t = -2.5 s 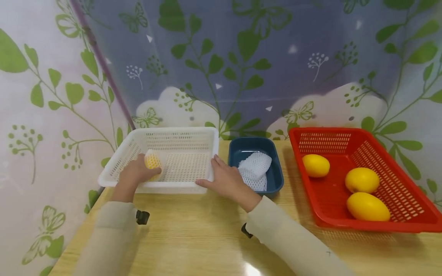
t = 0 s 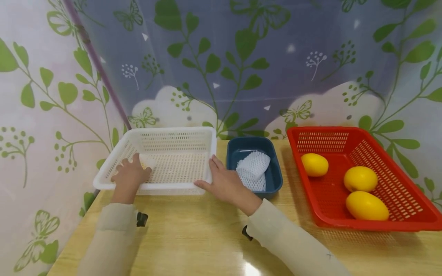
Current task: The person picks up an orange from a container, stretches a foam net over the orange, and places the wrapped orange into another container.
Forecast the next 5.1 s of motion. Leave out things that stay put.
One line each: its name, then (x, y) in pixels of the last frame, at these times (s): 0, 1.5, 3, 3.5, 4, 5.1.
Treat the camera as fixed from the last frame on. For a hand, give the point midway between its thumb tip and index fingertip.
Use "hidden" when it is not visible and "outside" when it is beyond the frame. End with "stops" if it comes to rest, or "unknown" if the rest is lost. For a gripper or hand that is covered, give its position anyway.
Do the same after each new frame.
orange wrapped in white foam net: (145, 165) (135, 171) stops
left hand: (148, 160) (232, 157) (314, 196) (316, 202) stops
right hand: (204, 168) (272, 154) unknown

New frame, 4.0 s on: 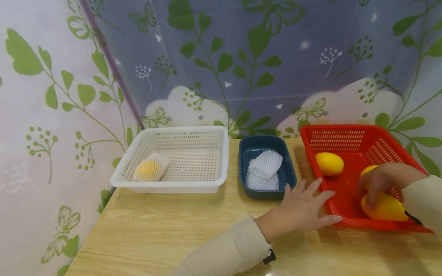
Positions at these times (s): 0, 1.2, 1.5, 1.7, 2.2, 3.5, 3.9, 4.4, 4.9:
large yellow orange: (383, 208) (379, 206) (377, 201) (374, 195) (360, 184) (286, 194) (282, 195) (280, 195) (274, 195)
left hand: (332, 202) (332, 203) (333, 203) (333, 203) (324, 186) (277, 179) (276, 179) (275, 181) (271, 184)
right hand: (354, 196) (356, 198) (354, 192) (352, 188) (341, 179) (277, 187) (275, 188) (278, 183) (274, 186)

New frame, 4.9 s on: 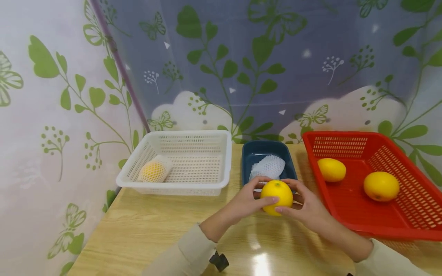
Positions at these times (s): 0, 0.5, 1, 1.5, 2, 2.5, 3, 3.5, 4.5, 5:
large yellow orange: (276, 198) (272, 206) (267, 214) (265, 218) (265, 218) (264, 218) (263, 219) (262, 221) stops
left hand: (273, 187) (268, 196) (262, 204) (261, 209) (261, 208) (261, 208) (259, 209) (259, 210) (260, 214) (260, 214)
right hand: (276, 190) (271, 197) (266, 207) (264, 210) (263, 209) (265, 206) (272, 178) (264, 173) (265, 175) (266, 170)

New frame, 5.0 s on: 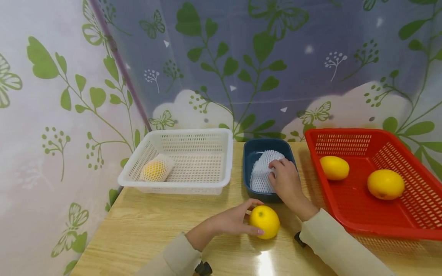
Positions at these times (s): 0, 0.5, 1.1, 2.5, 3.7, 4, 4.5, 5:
white foam net sleeve: (268, 163) (269, 163) (265, 171) (243, 192) (264, 203) (266, 210) (265, 217) (264, 217)
left hand: (261, 213) (260, 205) (246, 178) (245, 177) (252, 189) (254, 198) (249, 202) (245, 204)
right hand: (268, 169) (273, 166) (277, 171) (271, 177) (270, 189) (273, 194) (274, 203) (274, 204)

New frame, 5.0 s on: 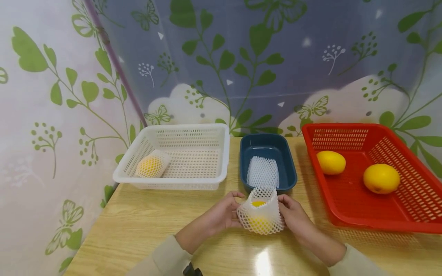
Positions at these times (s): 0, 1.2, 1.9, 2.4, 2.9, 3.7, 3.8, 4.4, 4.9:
large yellow orange: (261, 217) (260, 206) (258, 182) (255, 176) (255, 170) stops
white foam net sleeve: (261, 212) (257, 198) (256, 169) (253, 163) (254, 159) (253, 163) stops
left hand: (242, 200) (244, 196) (246, 168) (242, 162) (243, 157) (243, 160) (242, 160) (241, 161) (236, 158)
right hand: (271, 199) (267, 190) (268, 167) (265, 163) (264, 158) stops

